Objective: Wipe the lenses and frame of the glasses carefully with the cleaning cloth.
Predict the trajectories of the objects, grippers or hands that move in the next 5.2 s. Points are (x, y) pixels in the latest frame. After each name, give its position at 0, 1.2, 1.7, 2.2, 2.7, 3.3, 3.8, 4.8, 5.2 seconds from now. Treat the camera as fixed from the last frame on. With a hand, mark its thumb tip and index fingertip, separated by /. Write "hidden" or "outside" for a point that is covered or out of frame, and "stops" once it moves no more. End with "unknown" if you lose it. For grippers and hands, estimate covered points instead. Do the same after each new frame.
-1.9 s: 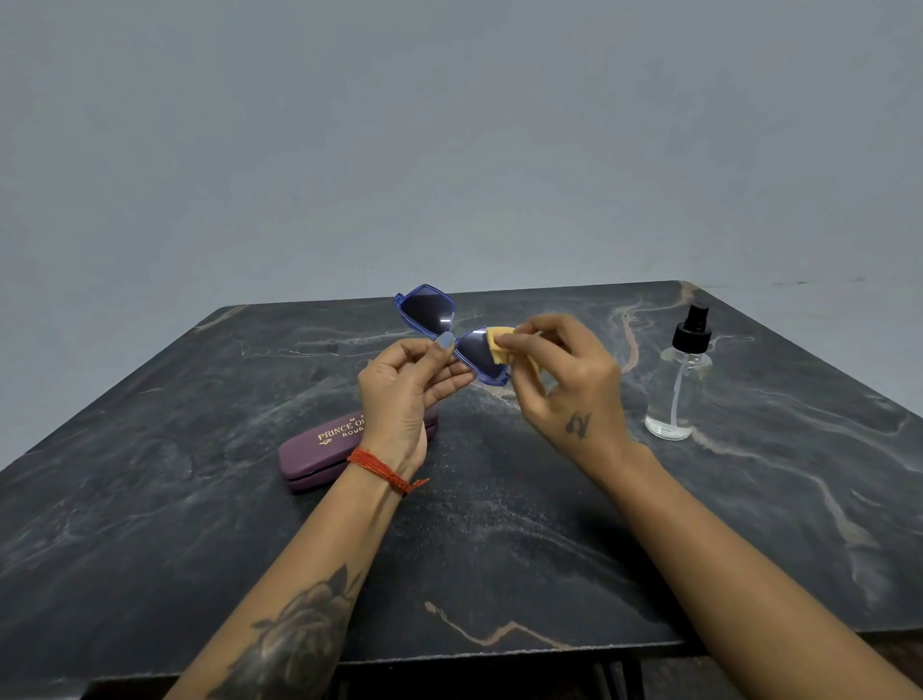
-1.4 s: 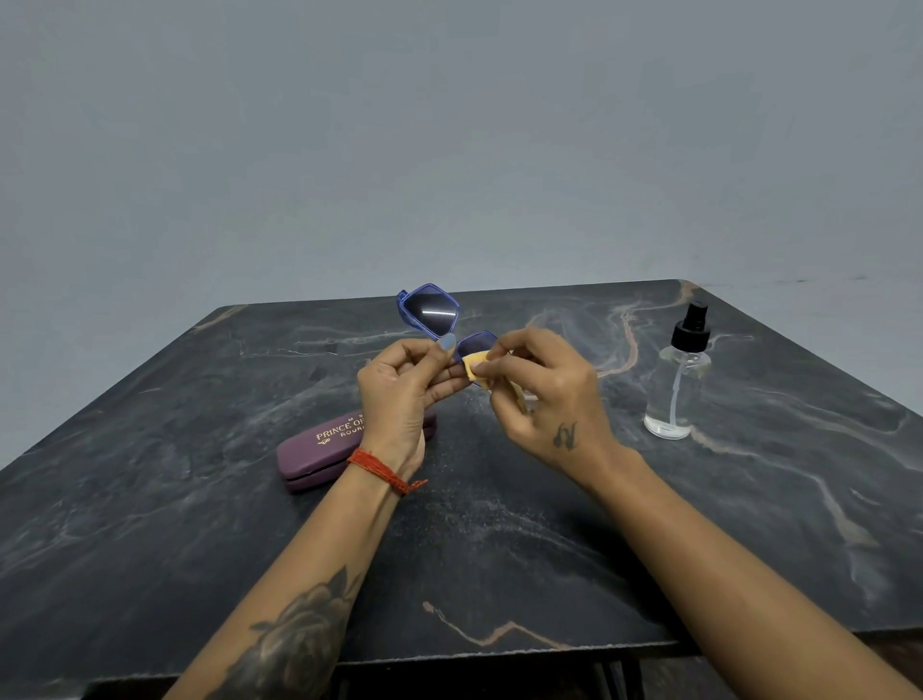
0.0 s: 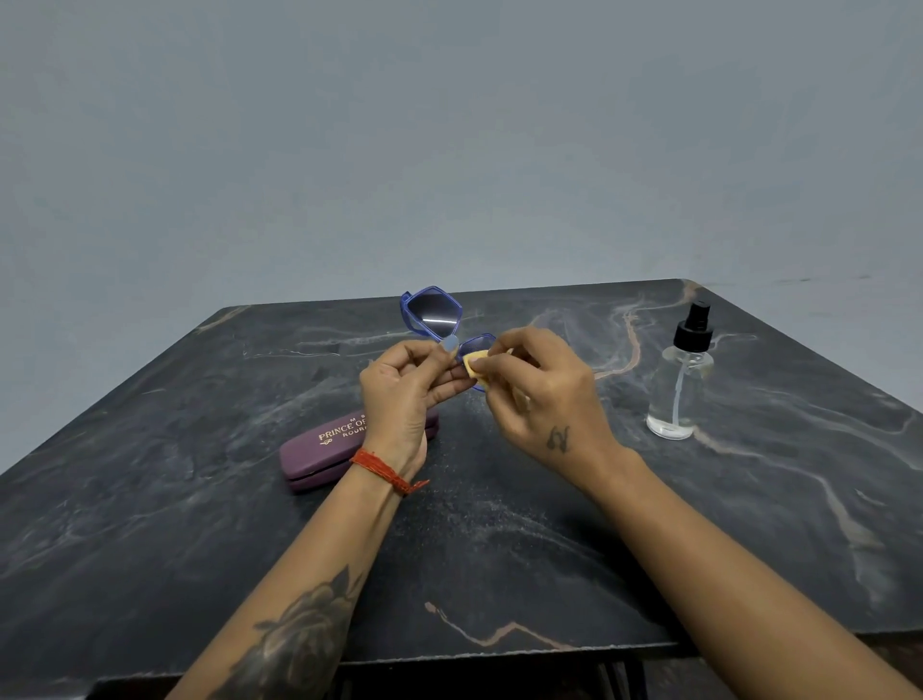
blue sunglasses: (456, 336) (449, 331) (474, 336) (443, 328) (429, 318) (434, 325) (440, 336) (447, 362) (445, 366)
yellow cleaning cloth: (477, 364) (488, 358) (498, 345) (514, 344) (486, 344) (500, 358) (544, 363) (463, 293) (494, 315)
left hand: (452, 345)/(449, 353) (446, 338)/(442, 345) (471, 350)/(467, 355) (434, 334)/(433, 340) (422, 331)/(427, 331) (416, 337)/(426, 323) (425, 340)/(430, 327) (437, 367)/(451, 347) (436, 366)/(451, 350)
right hand: (494, 366)/(481, 356) (508, 346)/(497, 337) (496, 350)/(487, 337) (497, 349)/(510, 344) (482, 350)/(492, 314) (489, 352)/(499, 334) (548, 358)/(545, 346) (457, 307)/(448, 296) (478, 322)/(488, 326)

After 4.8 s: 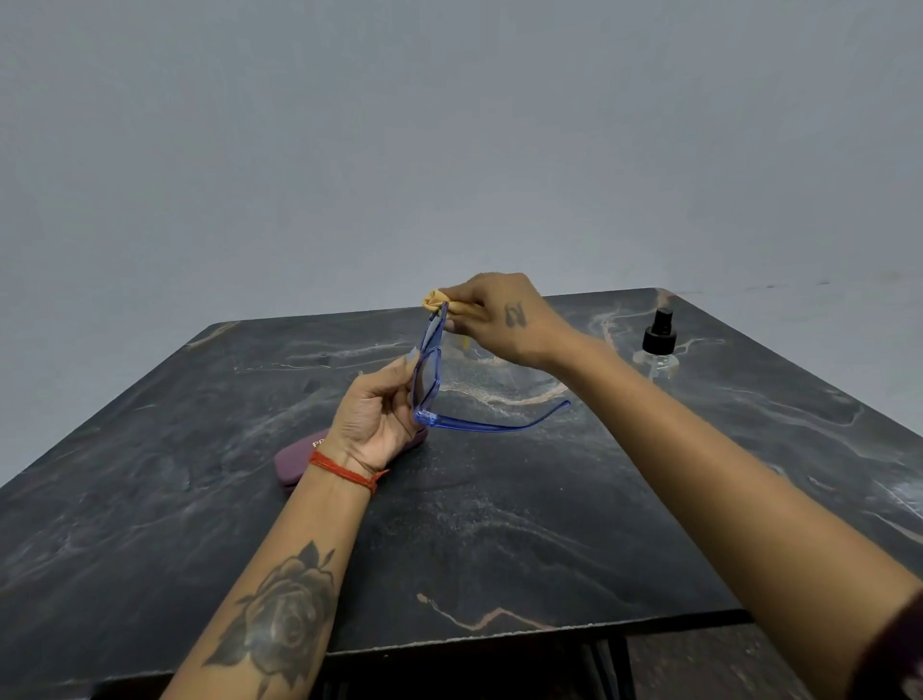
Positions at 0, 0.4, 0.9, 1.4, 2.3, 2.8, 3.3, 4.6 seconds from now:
blue sunglasses: (433, 368) (431, 371) (427, 356) (418, 326) (451, 343) (470, 361) (489, 385) (519, 440)
yellow cleaning cloth: (447, 305) (476, 324) (536, 344) (534, 396) (514, 509) stops
left hand: (424, 372)/(436, 355) (422, 371)/(437, 357) (412, 364)/(422, 348) (401, 343)/(407, 335) (442, 357)/(441, 355) (438, 343)/(457, 354) (434, 357)/(450, 351) (474, 461)/(473, 456)
right hand: (442, 318)/(433, 308) (461, 331)/(471, 335) (521, 352)/(534, 356) (522, 416)/(532, 392) (536, 399)/(532, 398) (523, 365)/(524, 353) (540, 378)/(537, 346) (575, 451)/(563, 452)

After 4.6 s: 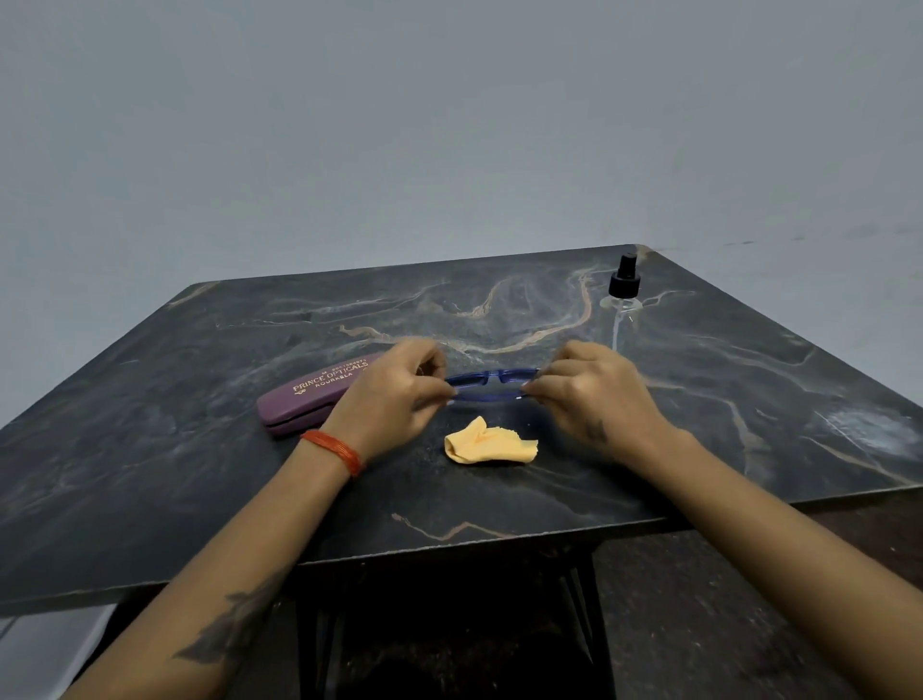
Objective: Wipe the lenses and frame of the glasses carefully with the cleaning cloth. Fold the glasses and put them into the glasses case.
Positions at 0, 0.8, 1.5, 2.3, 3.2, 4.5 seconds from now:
blue sunglasses: (492, 384) (480, 403) (466, 407) stops
purple glasses case: (317, 395) (317, 395) (307, 394) (320, 387) (322, 379) (315, 376)
left hand: (448, 402)/(447, 397) (430, 415)/(436, 395) (315, 428)/(293, 351) (311, 426)/(278, 347) (312, 427)/(249, 335) (299, 404)/(262, 352)
right hand: (543, 391)/(532, 392) (526, 400)/(517, 389) (333, 391)/(330, 332) (339, 350)/(335, 340) (338, 321)/(338, 328) (357, 354)/(345, 316)

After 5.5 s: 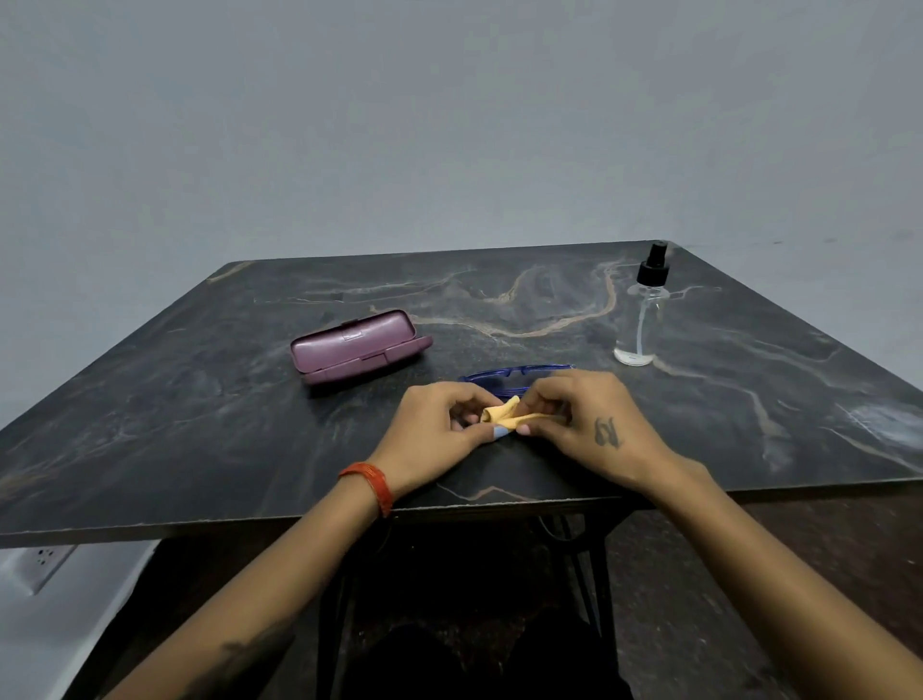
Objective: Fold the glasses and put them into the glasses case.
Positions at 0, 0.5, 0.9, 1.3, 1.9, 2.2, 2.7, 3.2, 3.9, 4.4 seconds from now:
yellow cleaning cloth: (508, 416) (473, 409) (476, 434) (470, 426) (462, 438) (437, 409) (352, 315) (353, 354) stops
left hand: (501, 428)/(508, 404) (449, 391)/(458, 382) (441, 433)/(445, 402) (414, 424)/(426, 414) (416, 437)/(422, 407) (397, 416)/(401, 410) (323, 338)/(315, 331) (337, 370)/(327, 358) (343, 376)/(329, 385) (352, 378)/(324, 363)
right hand: (514, 430)/(514, 414) (518, 362)/(501, 370) (518, 402)/(511, 402) (528, 411)/(519, 405) (508, 439)/(502, 407) (497, 411)/(500, 404) (415, 307)/(415, 297) (409, 347)/(408, 337) (411, 344)/(403, 344) (426, 332)/(409, 325)

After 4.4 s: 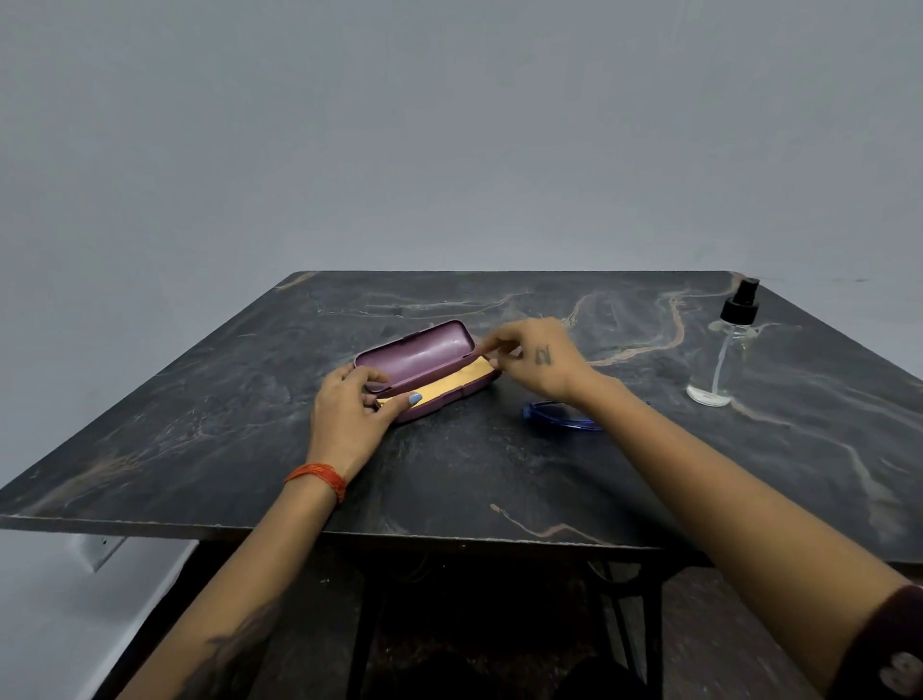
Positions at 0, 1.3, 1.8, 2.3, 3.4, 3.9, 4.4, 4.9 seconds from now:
blue sunglasses: (564, 417) (534, 369) (420, 382) (425, 387) (451, 389) hidden hidden hidden
yellow cleaning cloth: (444, 384) (438, 408) (438, 408) (438, 408) (438, 408) hidden hidden hidden
purple glasses case: (424, 371) (435, 367) (435, 367) (435, 367) (445, 373) (449, 387) stops
left hand: (418, 397)/(391, 380) (433, 418)/(377, 346) (428, 418)/(377, 348) (429, 418)/(379, 347) (431, 414)/(394, 348) (429, 409)/(407, 374) (431, 402)/(408, 377) (423, 396)/(409, 381)
right hand: (494, 356)/(476, 348) (571, 388)/(554, 375) (465, 391)/(444, 389) (466, 393)/(438, 391) (498, 341)/(488, 338) (496, 371)/(482, 353) (493, 375)/(485, 353) (494, 383)/(488, 357)

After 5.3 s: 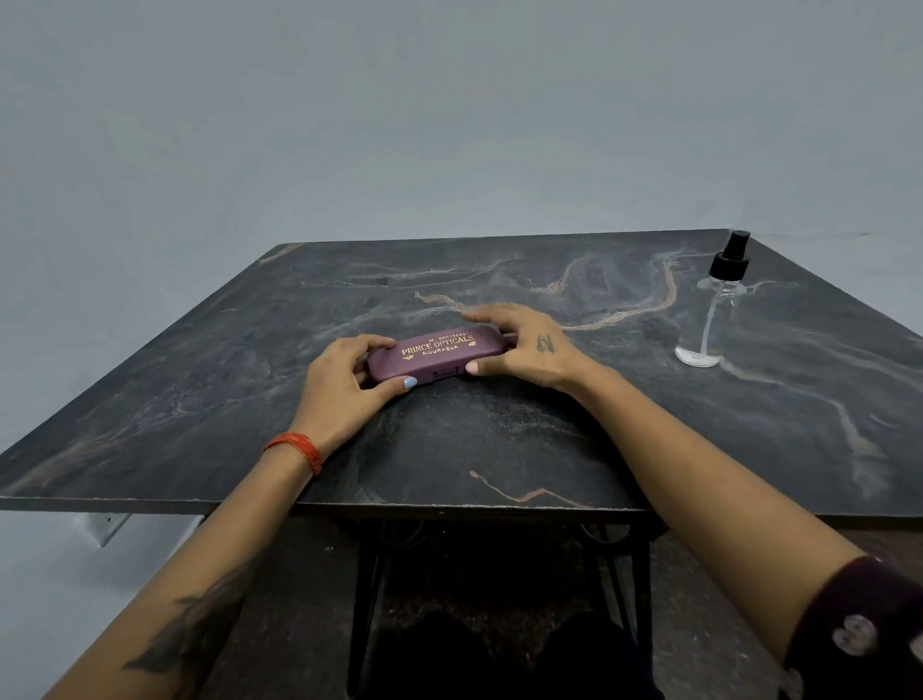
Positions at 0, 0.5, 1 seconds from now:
purple glasses case: (437, 354) (503, 344) (560, 335)
left hand: (412, 380)/(396, 342) (475, 364)/(462, 321) (532, 358)/(518, 316)
right hand: (467, 367)/(463, 315) (533, 362)/(533, 313) (592, 358)/(592, 311)

